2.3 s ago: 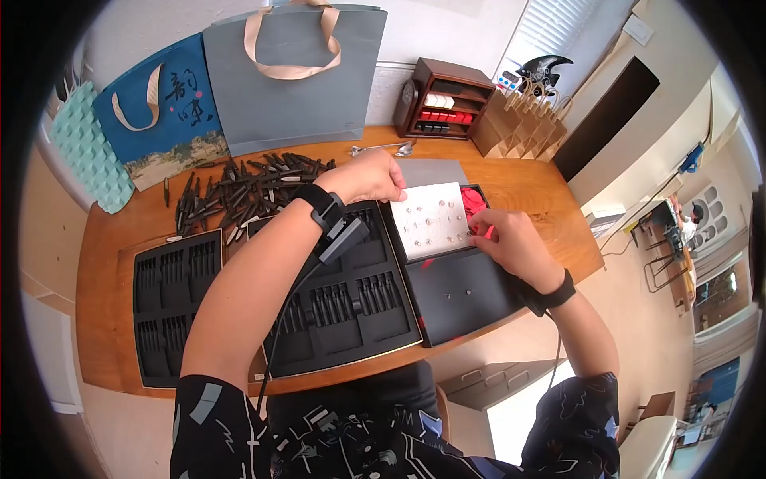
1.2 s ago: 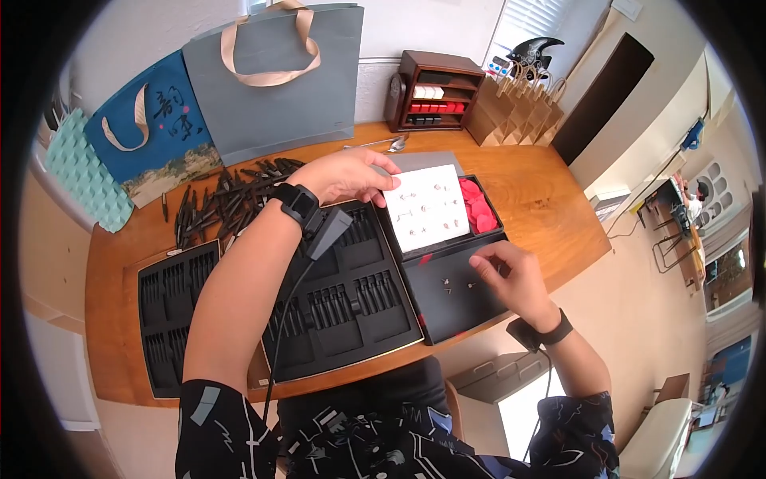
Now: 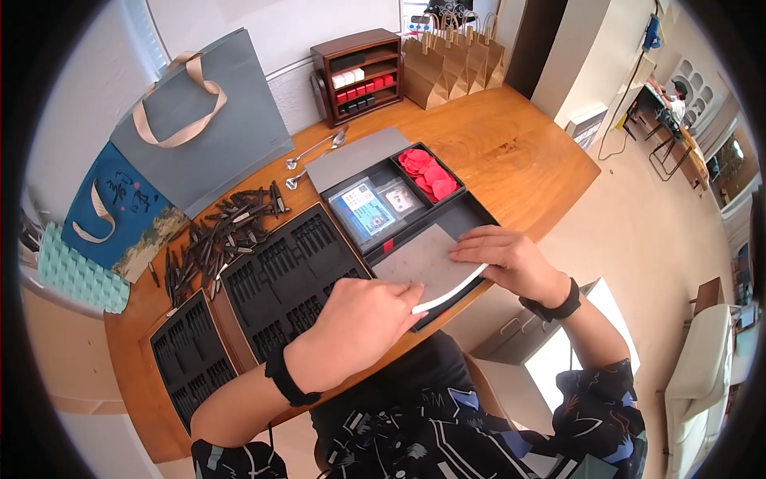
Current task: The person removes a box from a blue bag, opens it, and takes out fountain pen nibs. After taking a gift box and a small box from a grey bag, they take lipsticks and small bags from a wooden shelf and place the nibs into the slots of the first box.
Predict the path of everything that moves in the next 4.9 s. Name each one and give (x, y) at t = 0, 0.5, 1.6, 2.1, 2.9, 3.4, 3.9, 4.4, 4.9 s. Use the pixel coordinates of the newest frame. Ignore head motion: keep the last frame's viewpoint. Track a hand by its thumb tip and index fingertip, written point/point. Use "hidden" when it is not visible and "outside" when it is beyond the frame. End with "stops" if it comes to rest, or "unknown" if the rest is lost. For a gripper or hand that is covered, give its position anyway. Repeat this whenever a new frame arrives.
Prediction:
white foam pad: (429, 266) (420, 227) (524, 187) (495, 211) (455, 246) (448, 255) stops
bunch of small stud earrings: (401, 241) (412, 279) stops
small clear plastic pouch: (399, 198) (399, 198) (399, 198) (399, 198) (399, 198) (399, 198) (398, 197) (495, 169) (516, 226)
left hand: (417, 315)/(415, 289) (392, 225)/(390, 215) (469, 257)/(463, 255) (448, 285)/(442, 250) (393, 314)/(388, 271) (384, 314)/(383, 273) (363, 220)/(351, 194) (366, 224)/(369, 198) (367, 222)/(376, 200)
right hand: (480, 267)/(458, 255) (456, 223)/(453, 201) (553, 180)/(553, 144) (517, 193)/(511, 161) (480, 233)/(487, 211) (473, 220)/(479, 210) (403, 200)/(380, 179) (502, 157)/(505, 153) (520, 207)/(525, 197)

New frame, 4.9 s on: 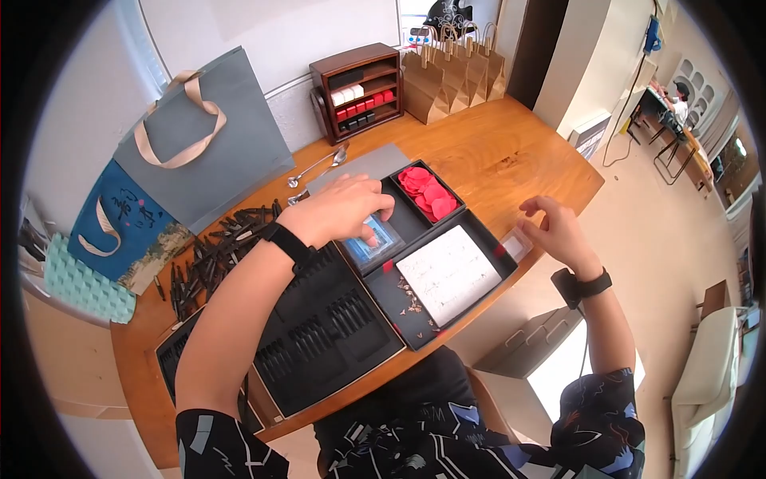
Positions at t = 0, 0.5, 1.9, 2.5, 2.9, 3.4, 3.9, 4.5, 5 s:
bunch of red petals: (427, 193) (426, 195) (484, 206) (484, 201) (478, 189) (504, 192) (428, 226) stops
bunch of red petals: hidden hidden (429, 193) (429, 193) (429, 193) (429, 193) (429, 193) (423, 196) (478, 158)
left hand: (368, 242)/(376, 220) (396, 277)/(392, 238) unknown
right hand: (521, 224)/(526, 214) (438, 205)/(416, 187) (498, 219)/(490, 187) (516, 200)/(519, 165) (499, 188)/(492, 172) (544, 169)/(546, 170) (475, 177)/(465, 150) (440, 211)/(410, 193) (475, 178)/(477, 166)

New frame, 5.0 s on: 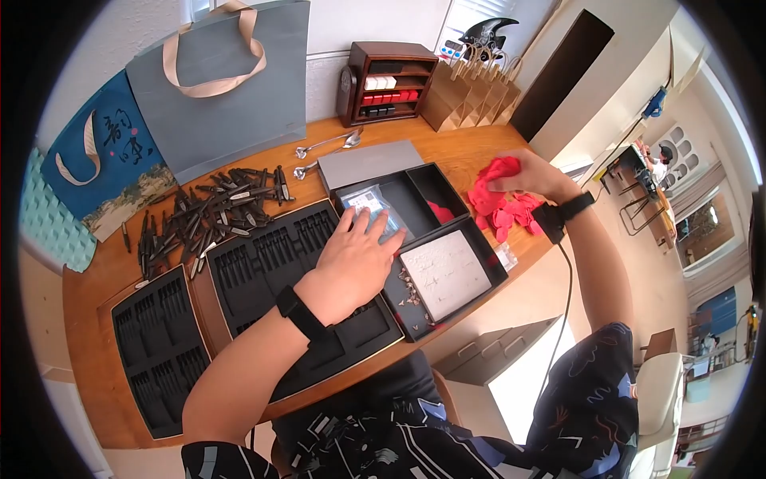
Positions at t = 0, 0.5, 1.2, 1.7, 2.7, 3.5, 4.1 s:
bunch of red petals: (497, 175) (533, 208) (552, 205) stops
plastic pouch with blue card: (371, 210) (371, 210) (371, 210) (371, 210) (384, 218) (536, 238) (517, 250)
left hand: (389, 256)/(400, 231) (387, 257)/(399, 231) (389, 257)/(400, 232) (389, 256)/(399, 230) (388, 255)/(371, 205) (388, 256)/(381, 223) (386, 255)/(382, 222)
right hand: (490, 191)/(490, 181) (550, 203)/(549, 194) (455, 205)/(438, 183) (452, 220)/(443, 215) (375, 205)/(385, 190) (533, 223)/(527, 218) (519, 271)/(517, 260)

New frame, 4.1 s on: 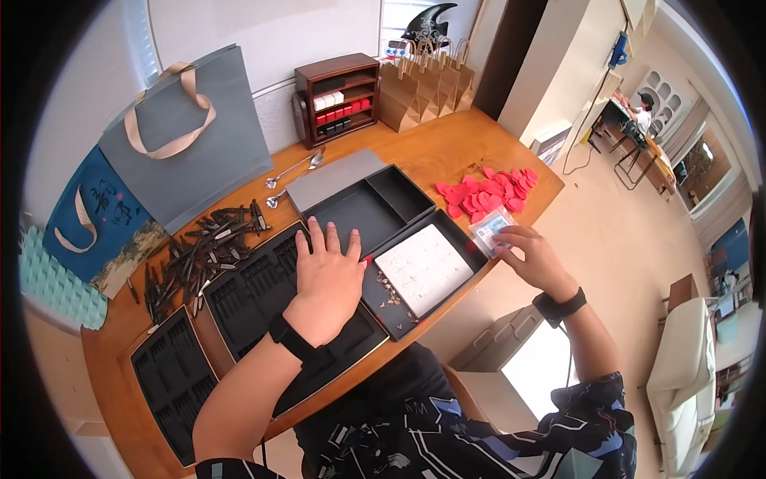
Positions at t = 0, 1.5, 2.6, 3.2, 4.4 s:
bunch of black lipsticks: (327, 86) (327, 86) (329, 83) (343, 79) (430, 156)
left hand: (360, 262)/(351, 232) (363, 264)/(357, 236) (363, 264)/(355, 236) (363, 263)/(354, 236) (353, 75)/(337, 53)
right hand: (499, 251)/(497, 240) (417, 239)/(414, 200) (314, 92)/(352, 64) (337, 87)/(372, 62) (456, 173)/(431, 141)

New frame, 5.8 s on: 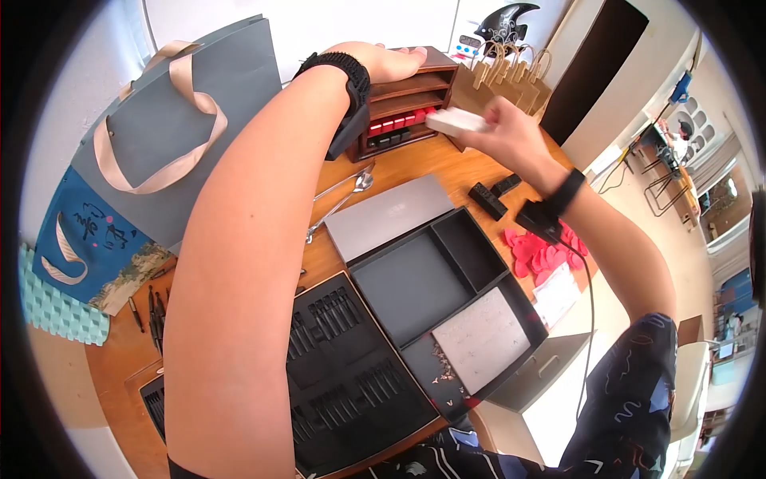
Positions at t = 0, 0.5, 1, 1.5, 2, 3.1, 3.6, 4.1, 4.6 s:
bunch of white lipsticks: (456, 122) (511, 191) (495, 191) (494, 190) hidden hidden (489, 186) stops
bunch of red lipsticks: (425, 114) (425, 114) (425, 114) (425, 114) (425, 115) (431, 115) (463, 183) stops
left hand: (425, 57)/(380, 47) (439, 64)/(386, 47) (425, 63)/(402, 51) (424, 63)/(403, 50) (430, 61)/(407, 50) unknown
right hand: (462, 139)/(490, 123) (504, 215)/(518, 169) (497, 205)/(483, 176) (493, 173)/(506, 169) (402, 128)/(430, 115) (427, 125)/(444, 108) (470, 191)/(481, 180) (395, 131)/(427, 118) (417, 133)/(449, 120)

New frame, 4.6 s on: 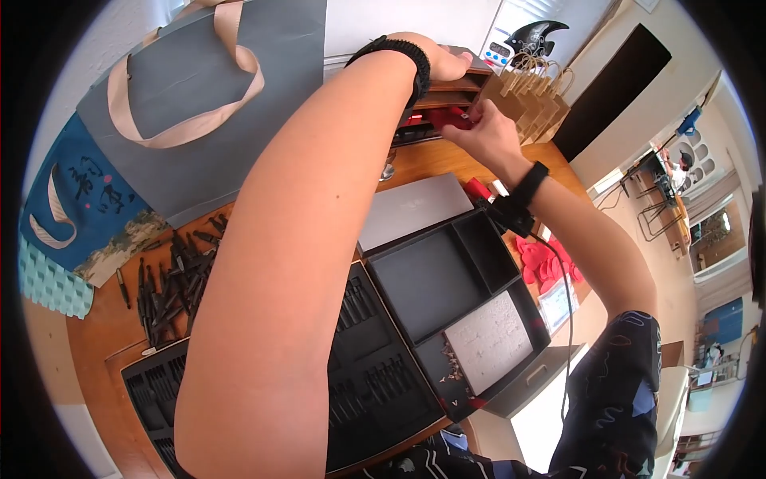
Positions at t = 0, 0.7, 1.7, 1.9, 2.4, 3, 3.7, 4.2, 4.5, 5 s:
bunch of red lipsticks: (449, 119) (525, 200) hidden hidden (525, 206) (525, 206) hidden hidden hidden hidden
bunch of red lipsticks: (413, 120) (413, 120) (419, 115) (421, 115) (535, 162) (554, 194) (545, 186) hidden hidden hidden
bunch of black lipsticks: (414, 134) (414, 134) (414, 134) (414, 134) (414, 134) (414, 134) (408, 134) (413, 132) (457, 158) (461, 171)
right hand: (445, 131)/(476, 122) (520, 208)/(533, 207) (395, 127)/(421, 131) (402, 126)/(425, 131) (542, 172)/(556, 181) (561, 206)/(561, 196) (404, 137)/(433, 140) (413, 143)/(439, 140) (465, 178)/(483, 165) (473, 174)/(483, 170)

